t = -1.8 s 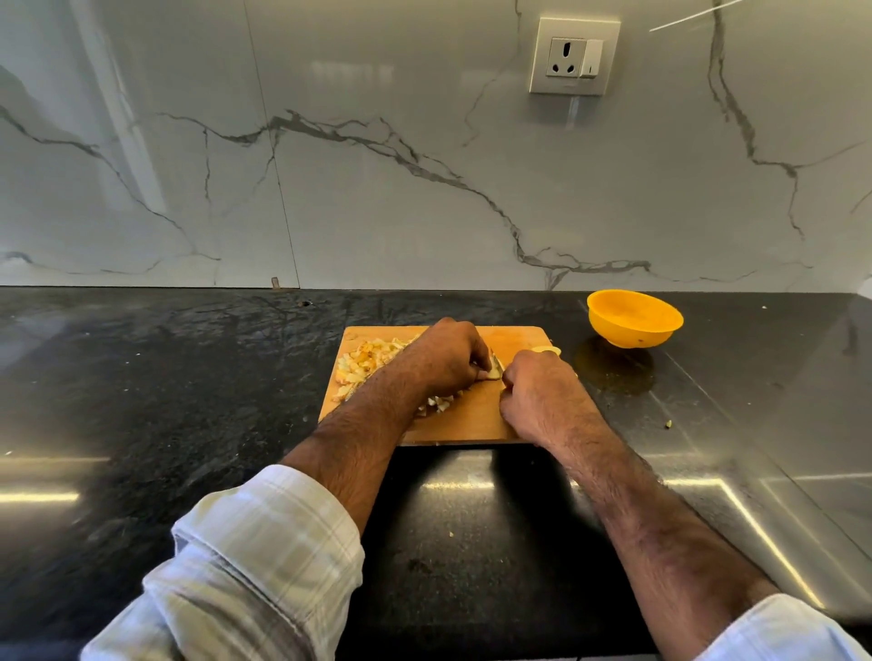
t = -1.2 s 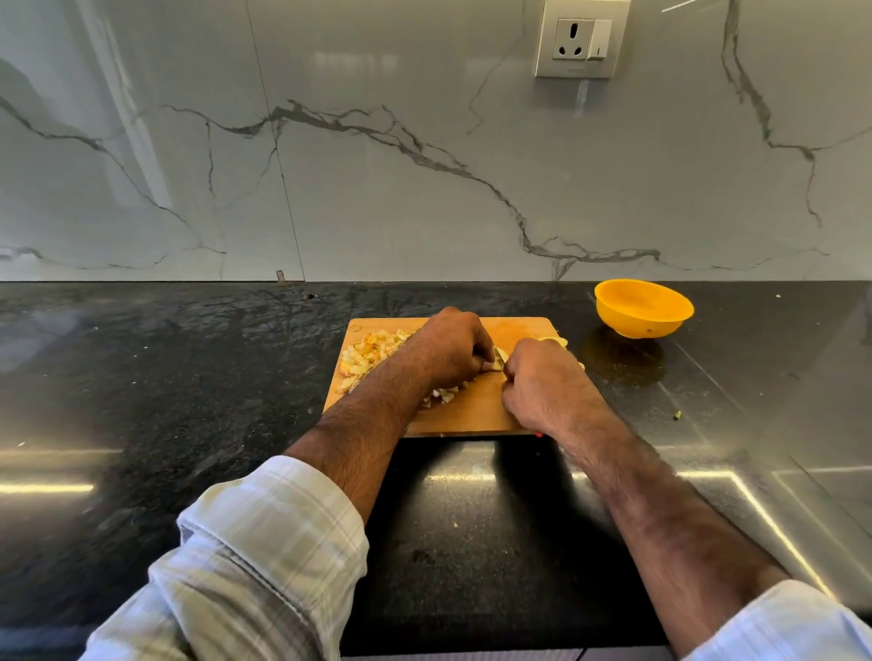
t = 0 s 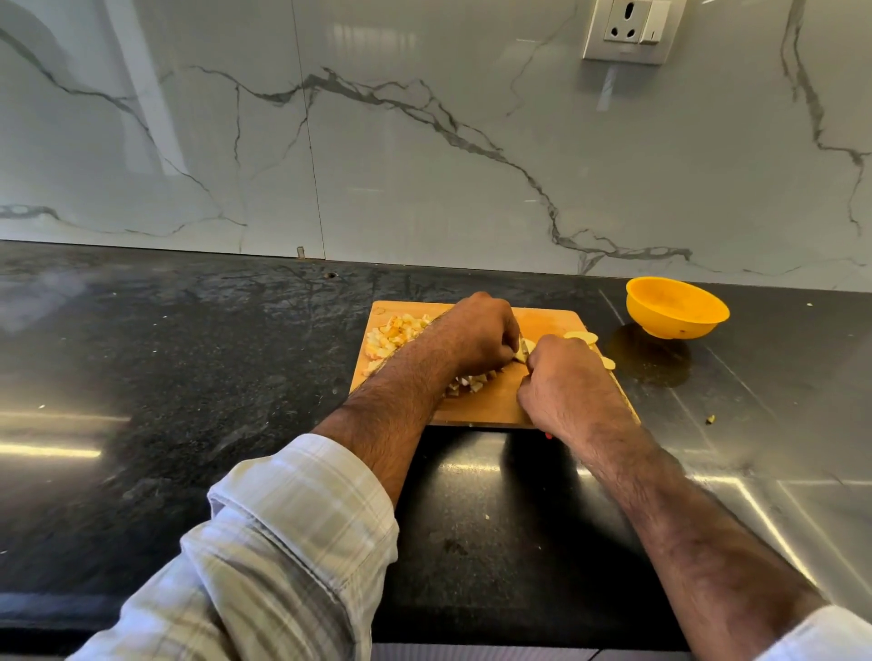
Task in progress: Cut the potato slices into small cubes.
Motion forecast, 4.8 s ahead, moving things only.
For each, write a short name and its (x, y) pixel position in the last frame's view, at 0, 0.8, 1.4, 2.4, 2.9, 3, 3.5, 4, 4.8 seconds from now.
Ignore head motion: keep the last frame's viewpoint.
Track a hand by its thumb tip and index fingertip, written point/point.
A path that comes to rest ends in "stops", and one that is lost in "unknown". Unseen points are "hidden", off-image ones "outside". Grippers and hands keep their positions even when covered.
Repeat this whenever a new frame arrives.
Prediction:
small knife with red handle: (527, 363) (522, 364) (578, 371) (556, 371) (551, 365) (547, 370) (550, 349) (532, 353) (522, 355)
left hand: (510, 348)/(512, 349) (502, 346)/(507, 347) (537, 348)/(510, 339) (526, 353)/(525, 339) (526, 353)/(521, 335) (527, 353)/(522, 336) (515, 351)/(516, 329) (511, 354)/(516, 338) (507, 348)/(514, 313)
right hand: (522, 378)/(531, 366) (516, 380)/(527, 370) (567, 362)/(574, 351) (550, 381)/(553, 373) (545, 371)/(548, 362) (543, 379)/(547, 381) (547, 358)/(549, 357) (534, 374)/(539, 368) (520, 368)/(533, 368)

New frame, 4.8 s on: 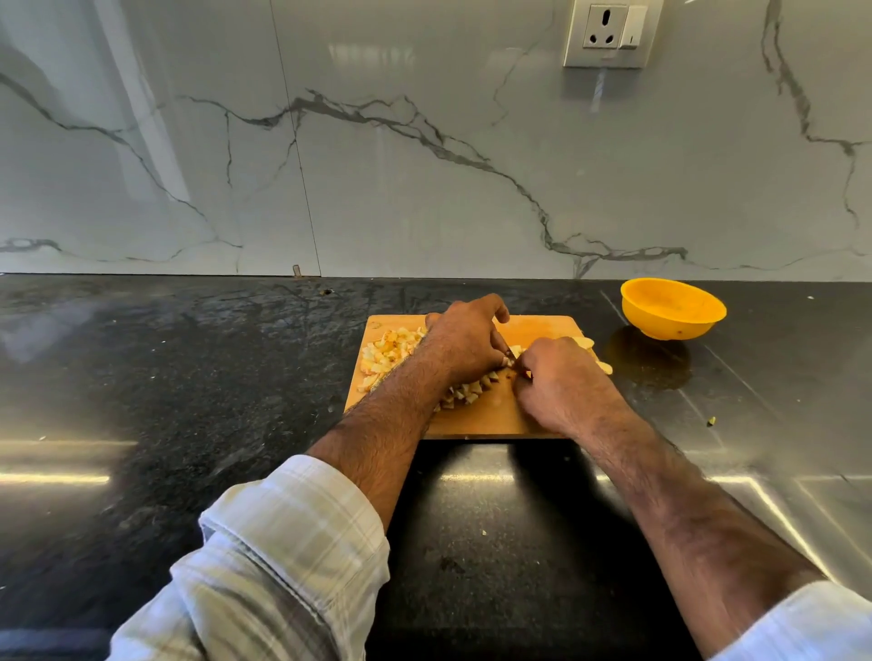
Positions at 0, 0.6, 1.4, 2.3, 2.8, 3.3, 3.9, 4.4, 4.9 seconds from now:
small knife with red handle: (516, 364) (533, 374) (613, 333) (585, 354) (575, 404) (562, 396) (547, 387) (538, 392) (535, 397)
potato slice: (576, 343) (576, 343) (578, 348) (531, 372) (538, 386) (539, 388) (535, 388) (529, 390) (532, 381)
left hand: (502, 357)/(507, 322) (494, 324)/(488, 323) (580, 351)/(577, 323) (520, 352)/(538, 345) (535, 385)/(533, 374) (533, 390)/(530, 379) (526, 389)/(529, 382) (523, 389)/(525, 380) (515, 382)/(508, 378)
right hand: (515, 377)/(528, 377) (526, 380)/(530, 364) (615, 343)/(616, 344) (583, 355)/(586, 348) (576, 423)/(583, 411) (560, 424)/(566, 409) (550, 415)/(556, 409) (537, 420)/(546, 412) (534, 413)/(540, 407)

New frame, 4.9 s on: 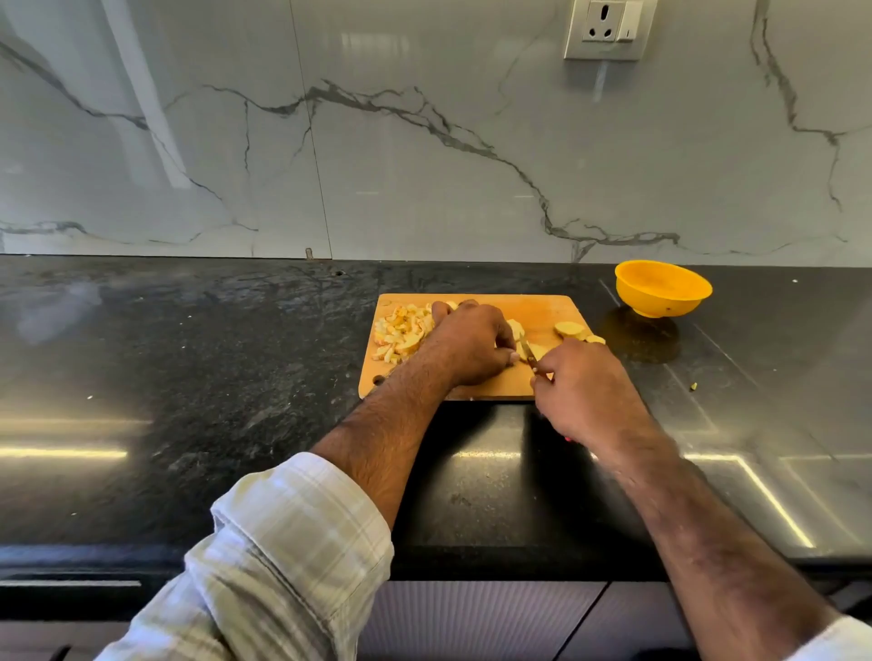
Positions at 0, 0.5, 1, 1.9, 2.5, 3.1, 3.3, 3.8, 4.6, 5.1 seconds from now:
small knife with red handle: (534, 363) (586, 364) (562, 367) (545, 371) (532, 366) (546, 371) (529, 372) (549, 357) (546, 346) (532, 356)
potato slice: (531, 352) (535, 352) (533, 359) (534, 360) (531, 356) (528, 357) (531, 356) (529, 358) (514, 364) (514, 364)
left hand: (516, 352)/(510, 349) (553, 356)/(524, 344) (530, 368)/(532, 341) (522, 363)/(522, 356) (517, 361)/(519, 354) (509, 356)/(509, 347) (515, 360)/(515, 355) (514, 346)/(513, 342) (487, 310)/(484, 308) (487, 312)/(489, 310)
right hand: (533, 376)/(539, 372) (585, 373)/(586, 361) (563, 379)/(563, 375) (541, 400)/(549, 393) (530, 396)/(539, 379) (542, 379)/(550, 375) (525, 385)/(530, 377) (544, 364)/(550, 364) (542, 350)/(547, 343) (520, 344)/(520, 339)

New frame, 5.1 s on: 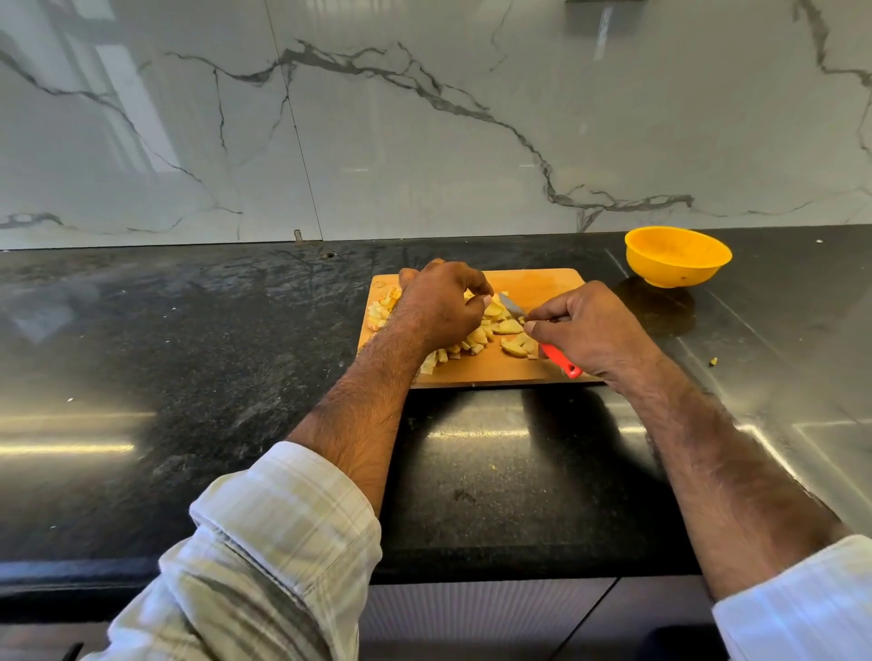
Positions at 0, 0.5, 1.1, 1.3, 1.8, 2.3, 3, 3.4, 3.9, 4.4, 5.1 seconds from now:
small knife with red handle: (537, 337) (538, 343) (626, 328) (626, 336) (612, 340) (603, 345) (600, 346) (587, 345) (595, 345) (584, 357) (574, 354)
potato slice: hidden hidden (582, 305) (585, 303) (565, 290) (556, 296) (553, 288) (549, 264) (556, 325) (563, 340) (556, 342)
left hand: (487, 291)/(490, 288) (481, 289)/(485, 285) (563, 315)/(581, 286) (578, 312)/(586, 293) (544, 280)/(547, 284) (540, 303)/(558, 272) (546, 302)/(556, 285) (544, 279)/(548, 266) (546, 318)/(547, 309) (552, 342)/(550, 331) (543, 339)/(548, 331)
right hand: (524, 324)/(523, 319) (523, 328)/(525, 316) (620, 309)/(618, 310) (622, 319)/(621, 317) (607, 322)/(608, 318) (600, 332)/(602, 323) (597, 336)/(601, 324) (583, 333)/(587, 323) (595, 346)/(598, 336) (582, 374)/(584, 366) (570, 382)/(582, 368)

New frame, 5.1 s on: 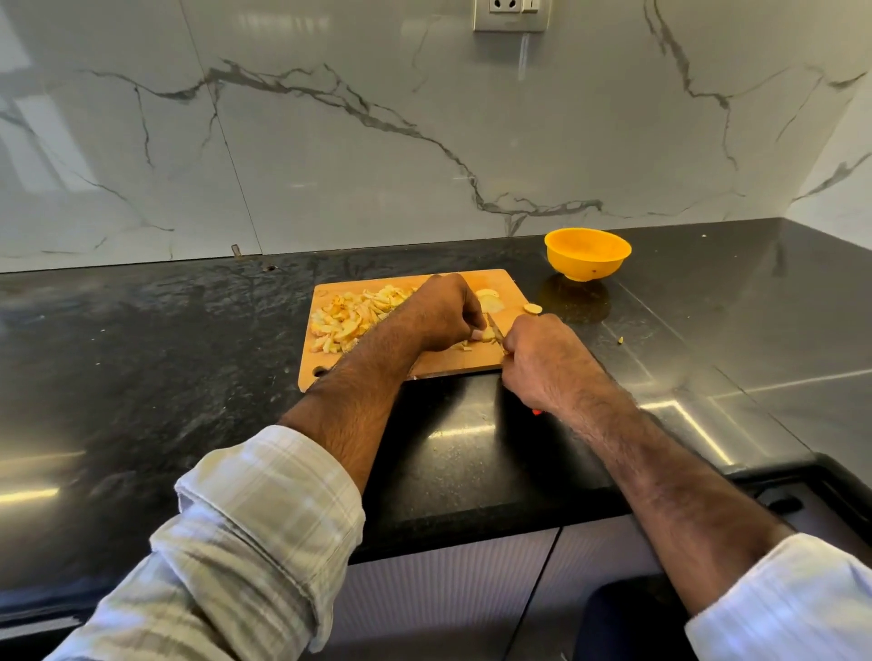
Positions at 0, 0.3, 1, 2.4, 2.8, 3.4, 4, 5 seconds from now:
small knife with red handle: (503, 342) (498, 348) (488, 345) (505, 335) (497, 333) (508, 337) (494, 328) (525, 334)
potato slice: (486, 333) (485, 334) (484, 332) (496, 331) (491, 328) (488, 327) (451, 333) hidden
potato slice: (489, 301) (489, 301) (489, 301) (489, 301) (489, 301) (489, 301) (489, 301) (498, 324)
left hand: (477, 332)/(481, 325) (479, 332)/(481, 325) (472, 333)/(472, 328) (494, 324)/(487, 321) (487, 326)/(478, 327) (478, 323)/(472, 324) (447, 276)/(444, 275) (492, 322)/(498, 315)
right hand: (501, 367)/(511, 354) (499, 369)/(505, 361) (486, 369)/(496, 357) (503, 359)/(512, 340) (493, 361)/(503, 345) (509, 347)/(515, 348) (486, 334)/(491, 323) (522, 355)/(528, 342)

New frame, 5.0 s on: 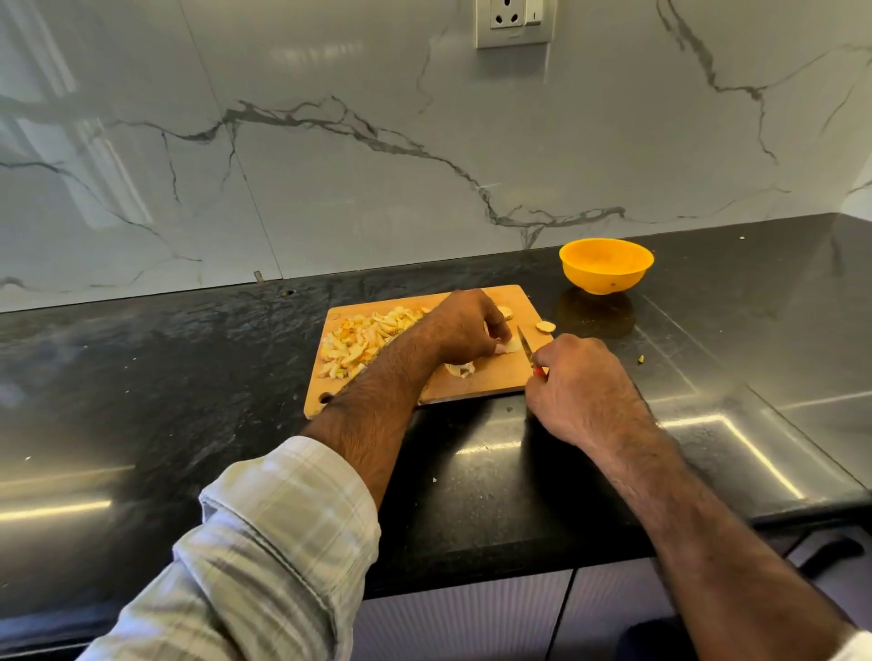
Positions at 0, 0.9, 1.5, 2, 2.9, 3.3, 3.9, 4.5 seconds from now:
small knife with red handle: (531, 357) (512, 361) (547, 360) (527, 362) (510, 349) (528, 355) (529, 346) (523, 351)
potato slice: (508, 343) (507, 344) (520, 343) (508, 350) (494, 347) (461, 360) stops
small potato slice: (504, 312) (504, 312) (504, 312) (504, 312) (504, 312) (504, 312) (501, 314) (509, 337)
left hand: (501, 343)/(507, 335) (495, 345)/(495, 339) (522, 343)/(519, 334) (501, 348)/(501, 341) (471, 345)/(483, 335) (465, 320)/(475, 313) (491, 308)/(491, 297) (499, 340)/(504, 334)
right hand: (528, 379)/(535, 364) (511, 388)/(519, 379) (550, 377)/(549, 364) (533, 381)/(529, 363) (509, 371)/(512, 356) (528, 371)/(529, 362) (529, 360)/(531, 343) (519, 368)/(527, 356)

